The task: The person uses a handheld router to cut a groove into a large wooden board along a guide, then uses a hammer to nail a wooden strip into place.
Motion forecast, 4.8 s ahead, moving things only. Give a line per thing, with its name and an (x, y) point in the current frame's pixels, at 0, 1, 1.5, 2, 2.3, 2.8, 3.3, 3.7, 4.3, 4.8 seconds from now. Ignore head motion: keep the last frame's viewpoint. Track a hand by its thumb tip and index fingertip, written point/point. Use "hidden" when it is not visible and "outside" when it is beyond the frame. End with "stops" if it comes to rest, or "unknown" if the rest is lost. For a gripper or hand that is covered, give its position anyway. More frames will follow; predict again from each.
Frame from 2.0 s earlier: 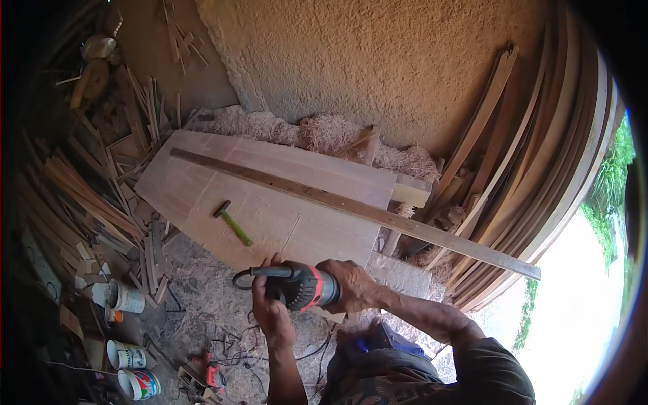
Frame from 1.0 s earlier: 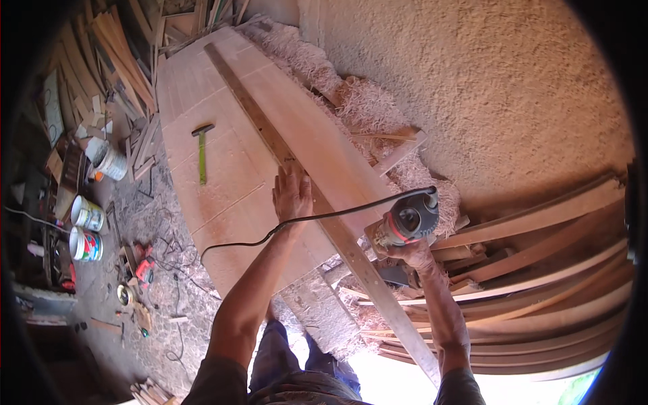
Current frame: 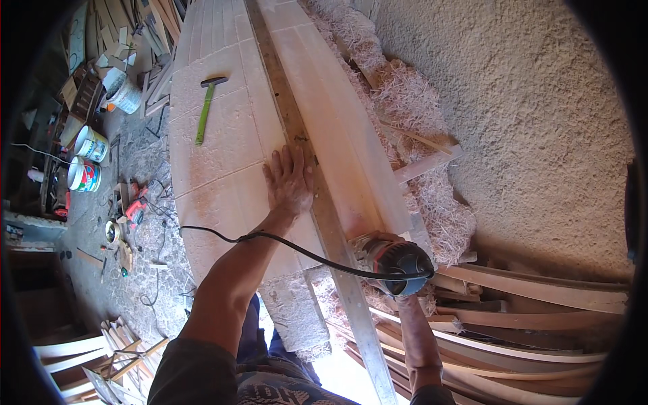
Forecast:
black and red handheld router: (393, 263) (383, 236) (377, 219) (364, 187) (359, 163) (346, 134) (337, 111) (328, 91) (314, 62) (307, 44)
left hand: (308, 170)/(296, 148) (311, 175)/(298, 151) (311, 174)/(299, 151) (311, 176)/(298, 153) (312, 176)/(298, 153) (312, 179)/(298, 154) (315, 182)/(300, 155) (287, 118)/(279, 99) (284, 110)/(275, 88) (286, 109)/(276, 89)
right hand: (419, 258)/(394, 242) (376, 250)/(364, 229) (350, 240)/(356, 212) (338, 209)/(349, 181) (331, 188)/(346, 158) (324, 163)/(336, 132) (315, 141)/(330, 110) (305, 119)/(321, 92) (298, 90)/(310, 63) (291, 71)/(303, 47)

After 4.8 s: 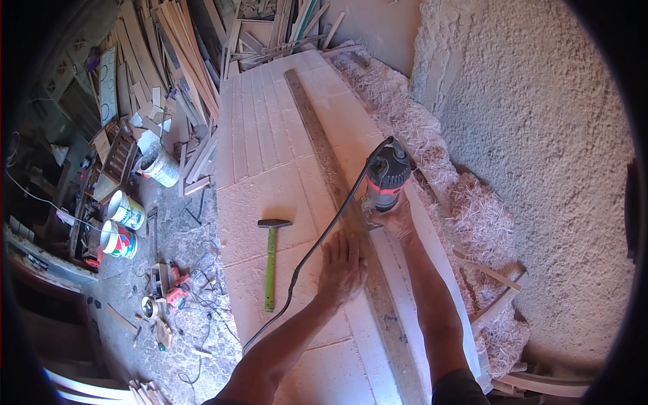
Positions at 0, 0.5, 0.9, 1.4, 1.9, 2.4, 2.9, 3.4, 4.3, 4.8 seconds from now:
black and red handheld router: (386, 178) (372, 151) (363, 132) (352, 117) (348, 112) (346, 110) (345, 108) (349, 115) (402, 215) (435, 306)
left hand: (364, 262)/(352, 236) (366, 264)/(354, 238) (367, 265)/(354, 238) (368, 268)/(355, 240) (367, 268)/(355, 241) (367, 269)/(355, 240) (368, 268)/(355, 242) (367, 268)/(354, 239) (362, 259)/(350, 232) (357, 251)/(346, 227)
right hand: (369, 215)/(380, 181) (357, 187)/(368, 153) (348, 168)/(359, 138) (340, 150)/(351, 126) (338, 144)/(346, 122) (336, 143)/(346, 118) (336, 140)/(344, 118) (339, 148)/(349, 125) (383, 249)/(395, 213) (410, 327)/(414, 302)

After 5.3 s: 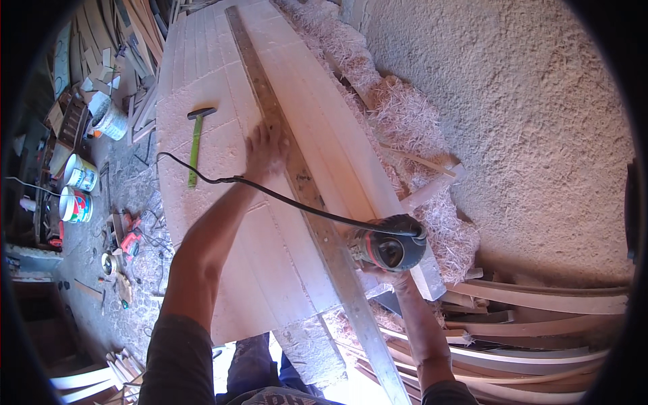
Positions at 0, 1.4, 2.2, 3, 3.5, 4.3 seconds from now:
black and red handheld router: (389, 246) (273, 346) (122, 307) (176, 231) (180, 285) (183, 294)
left hand: (286, 142)/(274, 123) (239, 358)/(213, 326) (82, 268)/(88, 258) (190, 349)/(191, 347) (194, 322)/(192, 323) (184, 323)/(187, 325)
right hand: (358, 272)/(367, 232) (302, 370)/(316, 338) (142, 326)/(136, 300) (169, 236)/(173, 237) (174, 287)/(177, 287) (179, 304)/(191, 298)

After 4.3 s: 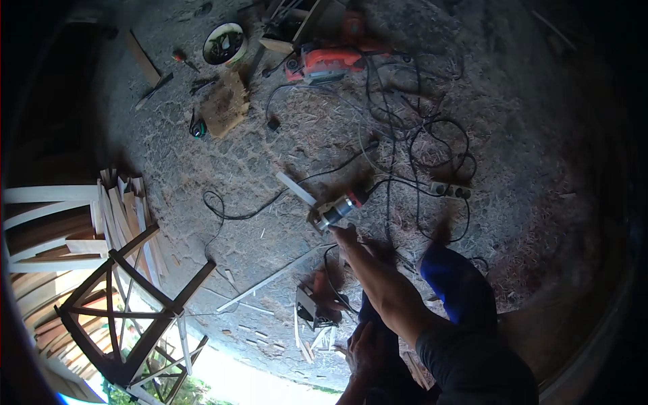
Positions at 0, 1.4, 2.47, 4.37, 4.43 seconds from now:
long wooden guide strip: hidden (578, 320) hidden (587, 353) (587, 353)
green-handled hammer: hidden hidden hidden (552, 384) (546, 396)
left hand: (382, 334)/(370, 322) (543, 362)/(570, 339) (589, 319)/(600, 300) (573, 343)/(576, 338) (569, 349)/(572, 345)
right hand: (327, 225)/(343, 222) (484, 404)/outside (534, 397)/(539, 393) (550, 370)/(560, 364) (536, 385)/(545, 381)

